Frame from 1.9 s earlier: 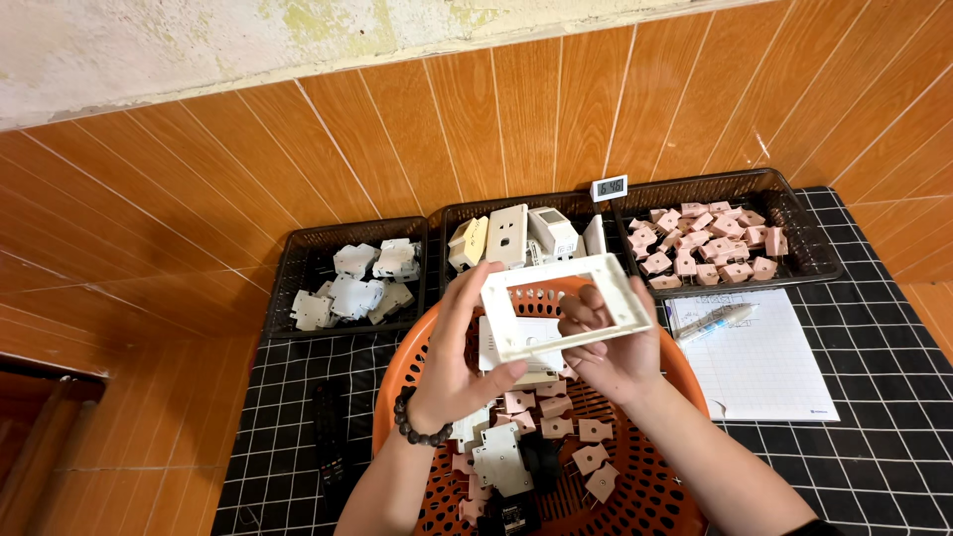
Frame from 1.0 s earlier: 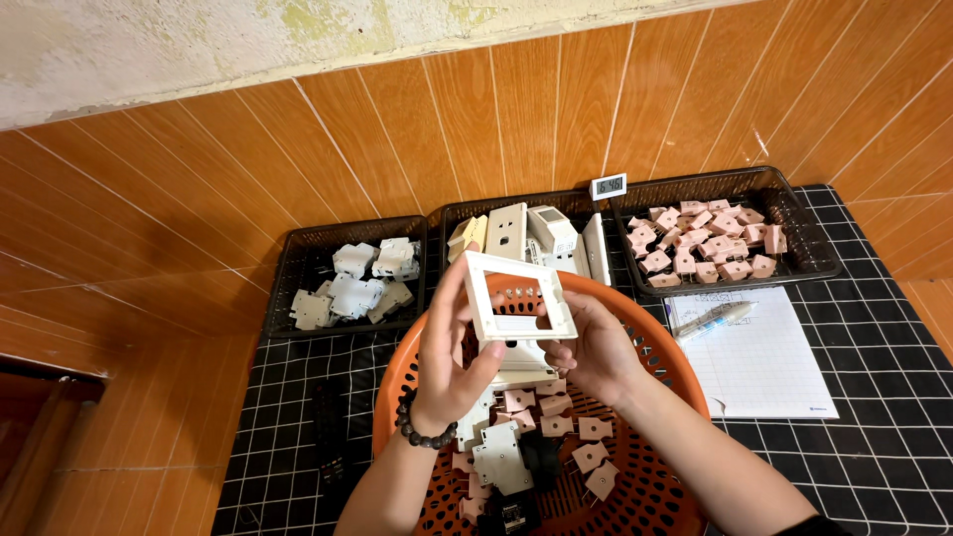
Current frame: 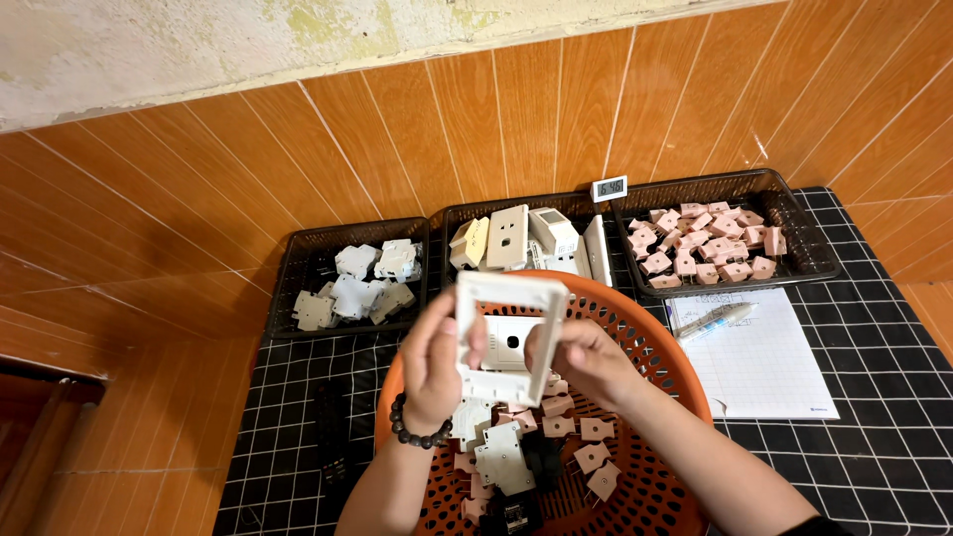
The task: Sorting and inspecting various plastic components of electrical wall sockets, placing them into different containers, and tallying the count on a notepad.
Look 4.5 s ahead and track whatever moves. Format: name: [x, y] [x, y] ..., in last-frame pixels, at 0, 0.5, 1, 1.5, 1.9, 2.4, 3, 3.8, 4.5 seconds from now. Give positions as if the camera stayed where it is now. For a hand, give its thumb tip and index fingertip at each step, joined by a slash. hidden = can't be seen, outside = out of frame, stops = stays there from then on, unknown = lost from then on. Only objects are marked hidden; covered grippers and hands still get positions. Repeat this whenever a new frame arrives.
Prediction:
white rectangular socket frame: [508, 338] [536, 382] [529, 324] [538, 340] [555, 326] [561, 312] [559, 304] [562, 302] [549, 304]
left hand: [452, 328]/[470, 288] [505, 339]/[537, 310] [470, 409]/[437, 259] [509, 389]/[462, 269] [544, 417]/[478, 280] [549, 378]/[491, 267] [548, 367]/[485, 250] [551, 358]/[492, 250] [540, 362]/[483, 257]
right hand: [571, 348]/[527, 348] [604, 339]/[559, 390] [607, 312]/[544, 310] [630, 351]/[575, 330] [643, 297]/[587, 289] [646, 289]/[591, 282] [659, 301]/[604, 293] [660, 295]/[615, 316] [626, 275]/[594, 304]

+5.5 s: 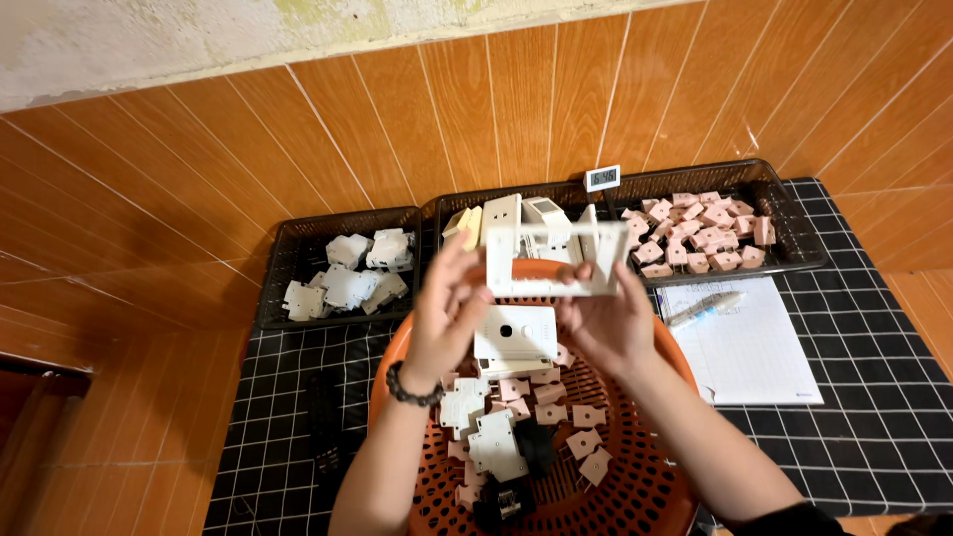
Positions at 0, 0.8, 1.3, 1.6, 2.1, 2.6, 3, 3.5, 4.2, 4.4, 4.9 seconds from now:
white rectangular socket frame: [555, 259] [544, 216] [521, 230] stops
blue and white pen with decorative top: [703, 307] [703, 307] [703, 307] [692, 325] [793, 332] [798, 324] [789, 323] [799, 336] [794, 351] [801, 336] [783, 336]
left hand: [484, 291]/[464, 236] [484, 301]/[470, 268] [478, 306]/[464, 268] [467, 305]/[451, 268] [461, 308]/[445, 273] stops
right hand: [618, 256]/[586, 269] [541, 254]/[542, 228] [704, 318]/[696, 297] [703, 320]/[698, 307] [769, 308]/[751, 303] [744, 307]/[742, 311] [734, 304]/[732, 309] [770, 303]/[766, 307] [751, 314]/[752, 316] stops

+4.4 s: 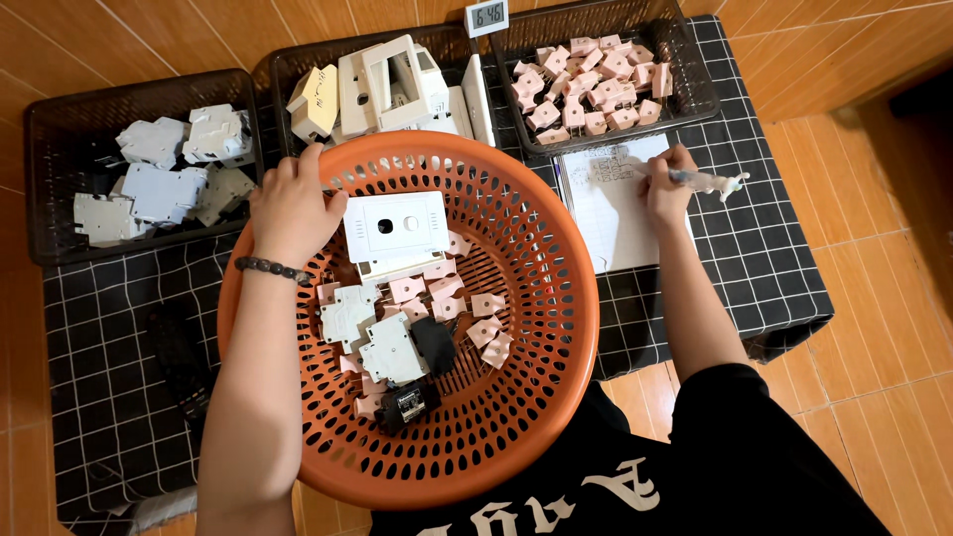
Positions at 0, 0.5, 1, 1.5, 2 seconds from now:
blue and white pen with decorative top: [695, 180] [677, 184] [646, 192] [571, 173] [571, 173]
left hand: [341, 197]/[315, 150] [341, 194]/[316, 149] [338, 194]/[312, 148] [341, 181]/[315, 137] [342, 176]/[324, 135]
right hand: [651, 158]/[651, 165] [645, 164]/[645, 166] [642, 165]/[657, 152] [598, 131]/[589, 126] [386, 357]/[351, 346]

